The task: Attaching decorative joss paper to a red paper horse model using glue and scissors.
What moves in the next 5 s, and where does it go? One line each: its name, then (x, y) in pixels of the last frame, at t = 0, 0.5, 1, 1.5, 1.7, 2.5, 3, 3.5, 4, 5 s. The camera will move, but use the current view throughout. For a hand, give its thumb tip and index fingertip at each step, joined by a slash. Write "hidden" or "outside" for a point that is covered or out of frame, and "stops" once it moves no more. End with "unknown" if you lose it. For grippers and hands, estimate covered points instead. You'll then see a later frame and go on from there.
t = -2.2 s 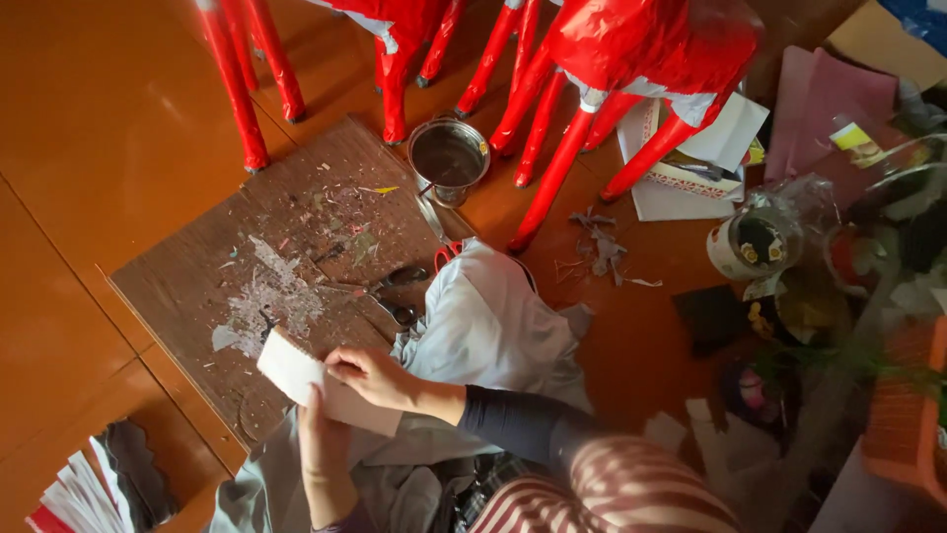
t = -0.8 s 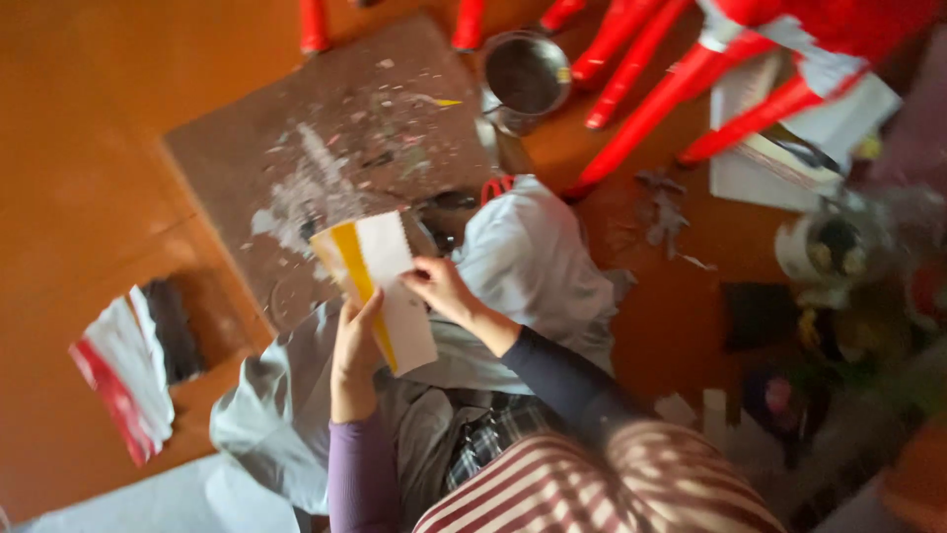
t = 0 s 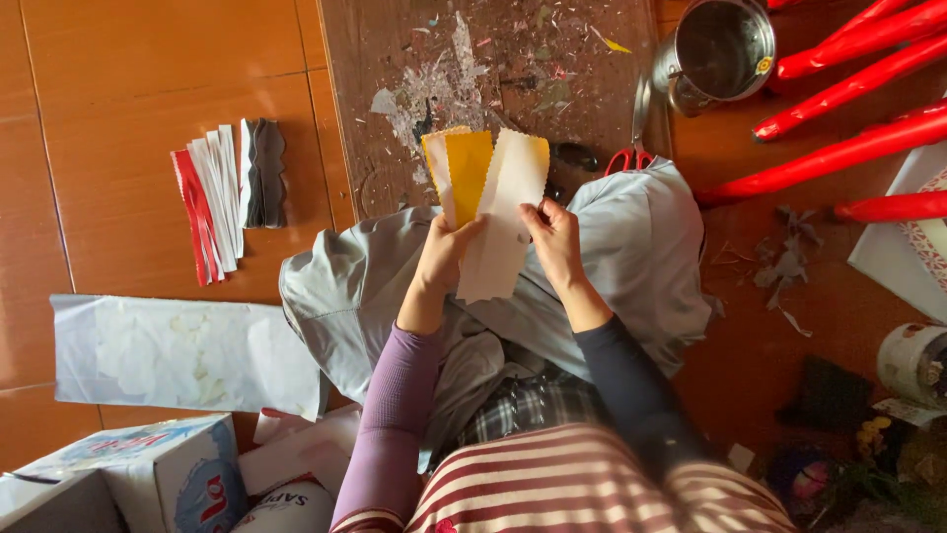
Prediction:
yellow joss paper strip: (468, 185) (469, 204) (473, 206) (439, 194) (427, 179) (459, 207) hidden hidden hidden hidden
stack of white-backed paper strips: (503, 215) (534, 202) (507, 182) (484, 199) (491, 203) (530, 177) (490, 190) (463, 245) (483, 269) (484, 269)
left hand: (482, 218)/(489, 215) (462, 207)/(477, 208) (462, 209)/(479, 211) (463, 208)/(474, 230) (460, 205)/(464, 226) (464, 207)/(467, 213) (450, 202)/(459, 179) (443, 202)/(478, 199) (464, 212)/(521, 222) (467, 213)/(513, 215)
right hand: (522, 205)/(516, 209) (548, 200)/(557, 188) (507, 223)/(491, 182) (498, 217)/(500, 221) (522, 206)/(523, 212) (519, 210)/(526, 215) (500, 222)/(504, 192) (486, 276)/(499, 201) (512, 205)/(511, 165) (527, 203)/(530, 198)

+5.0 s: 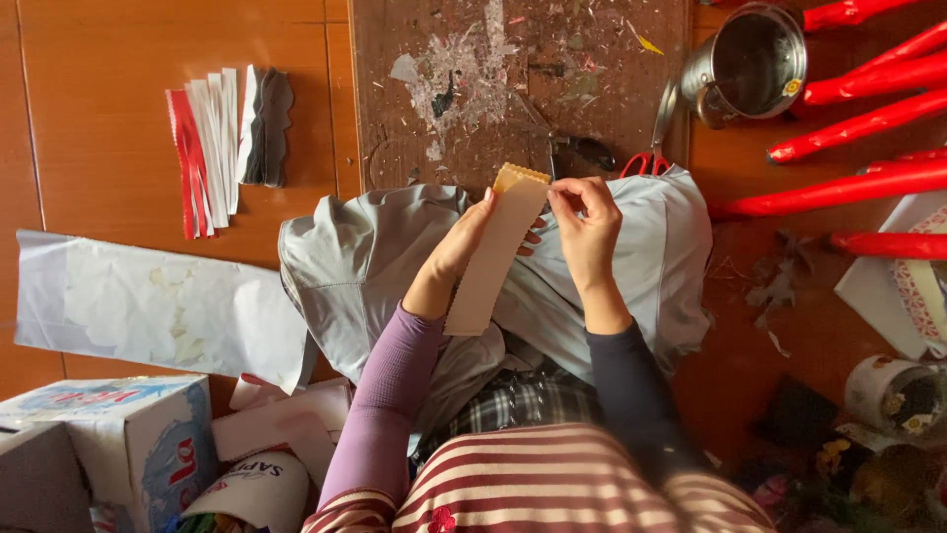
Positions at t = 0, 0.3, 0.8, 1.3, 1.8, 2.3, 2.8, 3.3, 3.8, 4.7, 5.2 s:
yellow joss paper strip: hidden hidden hidden (487, 244) (484, 215) (463, 228) (449, 249) (451, 257) (433, 259) (505, 299) (502, 285)
stack of white-backed paper strips: (496, 252) (477, 253) (472, 269) (482, 255) (299, 259) (322, 440) hidden hidden hidden hidden hidden
left hand: (487, 191)/(532, 199) (471, 191)/(517, 210) (491, 214)/(494, 193) (485, 198)/(485, 184) (291, 264)/(291, 241) (310, 442)/(306, 440) (320, 321)/(280, 318) (281, 275)/(274, 286) (329, 286)/(301, 246) (509, 300)/(534, 294) (511, 296)/(529, 272)
right hand: (552, 190)/(556, 185) (527, 204)/(531, 198) (484, 208)/(479, 203) (491, 195)/(490, 188) (529, 174)/(536, 167) (495, 188)/(505, 180) (489, 208)/(498, 197) (490, 221)/(495, 211) (476, 217)/(481, 213) (522, 277)/(515, 248) (523, 282)/(512, 241)

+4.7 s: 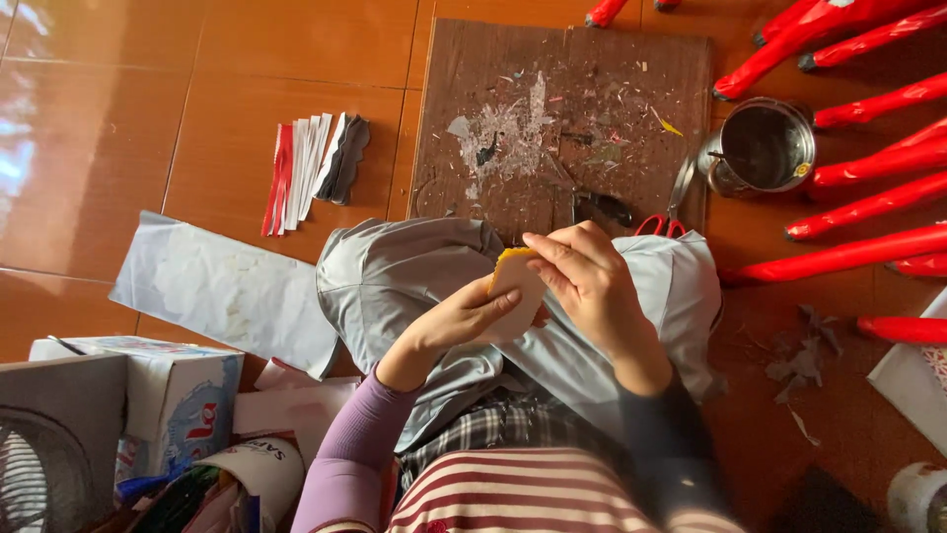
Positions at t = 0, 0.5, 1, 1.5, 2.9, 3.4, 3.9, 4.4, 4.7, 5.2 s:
yellow joss paper strip: (515, 289) (515, 281) (545, 222) (531, 231) (524, 301) (520, 290) (523, 297) (526, 282) (557, 254) (599, 218)
left hand: (519, 295)/(542, 299) (522, 295)/(540, 282) (441, 262)/(453, 256) (454, 254)/(453, 222) (526, 317)/(534, 321) (526, 293)/(532, 302) (524, 292)/(526, 319) (524, 278)/(533, 302) (527, 283)/(535, 307) (505, 292)/(514, 319)
right hand: (531, 265)/(527, 234) (531, 275)/(526, 238) (636, 205)/(631, 213) (618, 219)/(619, 234) (586, 269)/(575, 271) (527, 274)/(520, 270) (543, 256)/(536, 268) (527, 260)/(522, 270) (536, 256)/(531, 258) (572, 216)/(567, 230)

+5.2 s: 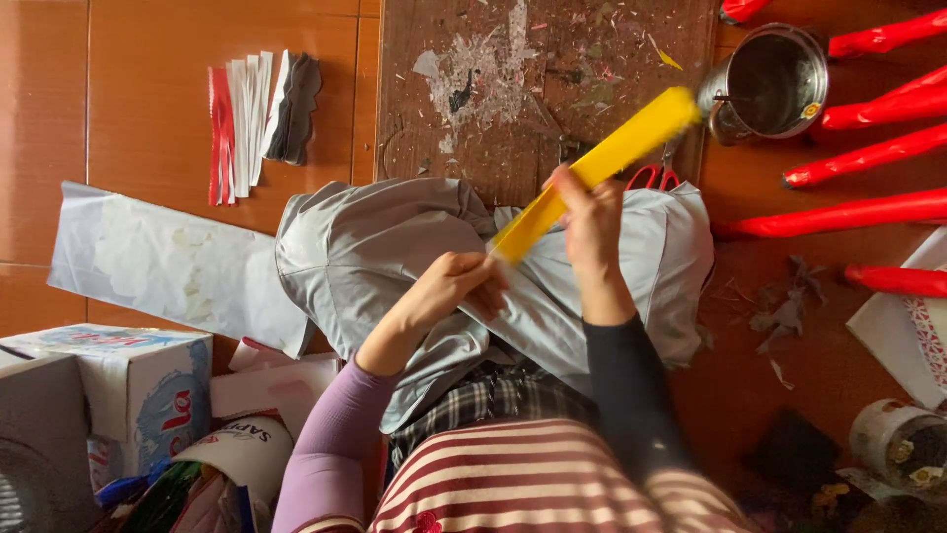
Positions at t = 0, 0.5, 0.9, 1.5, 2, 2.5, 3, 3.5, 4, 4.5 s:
yellow joss paper strip: (592, 170) (448, 202) (430, 200) (428, 138) (517, 185) (481, 231) (484, 215) stops
black-handled scissors: (567, 145) (567, 145) (557, 167) (545, 170) (532, 151) (454, 200) (471, 185) (476, 183) (470, 186) (485, 169)
left hand: (489, 262)/(501, 289) (461, 181)/(448, 161) (409, 148)/(418, 139) (459, 182)/(455, 152) (495, 175)/(492, 149) (458, 146)/(462, 163) (462, 152)/(484, 163) (460, 157)/(485, 161) (446, 151)/(471, 160) (465, 153)/(473, 168)
right hand: (560, 170)/(555, 187) (469, 238)/(475, 224) (576, 190)/(579, 149) (548, 185)/(560, 160) (543, 177)/(543, 157) (479, 233)/(484, 192) (483, 222)/(498, 182) (493, 215)/(500, 177) (490, 224)/(506, 183) (499, 212)/(517, 171)

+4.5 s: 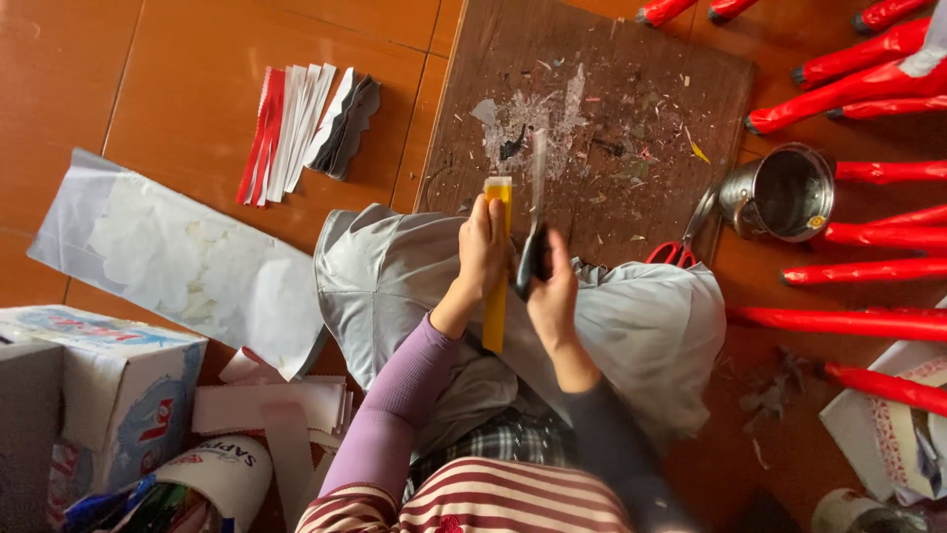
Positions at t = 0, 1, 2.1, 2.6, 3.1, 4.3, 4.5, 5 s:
yellow joss paper strip: (497, 264) (505, 289) (449, 238) (443, 225) (458, 240) (474, 247) stops
black-handled scissors: (534, 225) (587, 194) (504, 262) (486, 266) (485, 275) (484, 254) stops
left hand: (498, 199)/(500, 214) (528, 224)/(521, 233) (408, 173)/(421, 181) (419, 172)/(431, 181) (453, 184)/(456, 203) (472, 192)/(474, 209) (468, 191)/(469, 207) (464, 190)/(469, 212)
right hand: (517, 260)/(541, 225) (554, 207)/(581, 178) (502, 289)/(516, 251) (485, 301)/(497, 264) (479, 312)/(486, 266) (475, 278)/(486, 245) (472, 295)/(485, 242) (467, 284)/(478, 249)

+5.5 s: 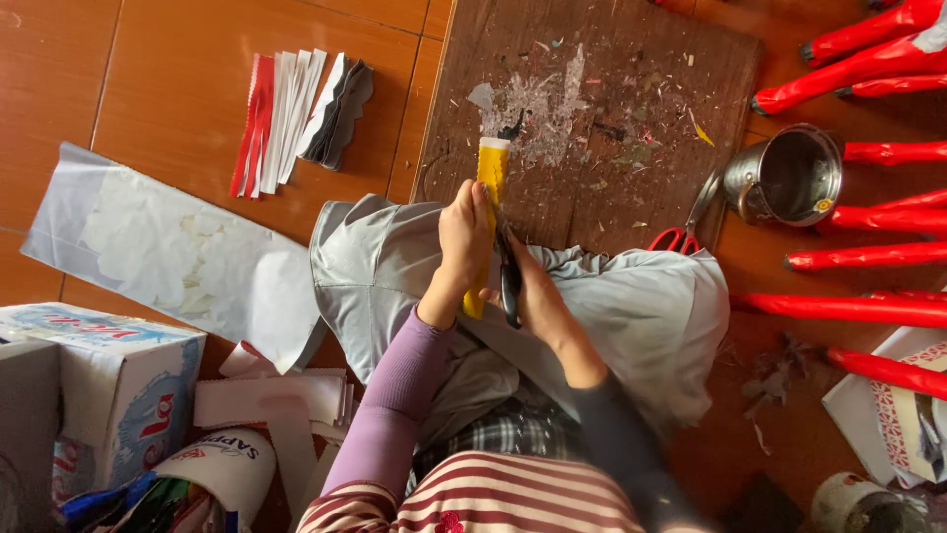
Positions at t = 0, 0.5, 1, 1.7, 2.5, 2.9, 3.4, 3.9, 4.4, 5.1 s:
yellow joss paper strip: (485, 225) (496, 213) (490, 207) (487, 189) (486, 178) (501, 162) (492, 163) (494, 168) (493, 171) (486, 180)
right hand: (483, 290)/(502, 227) (485, 284)/(505, 234) (485, 286)/(497, 252) (489, 287)/(498, 250) (480, 292)/(499, 240) (489, 276)/(504, 237) (482, 288)/(498, 247) (481, 291)/(503, 236) stops

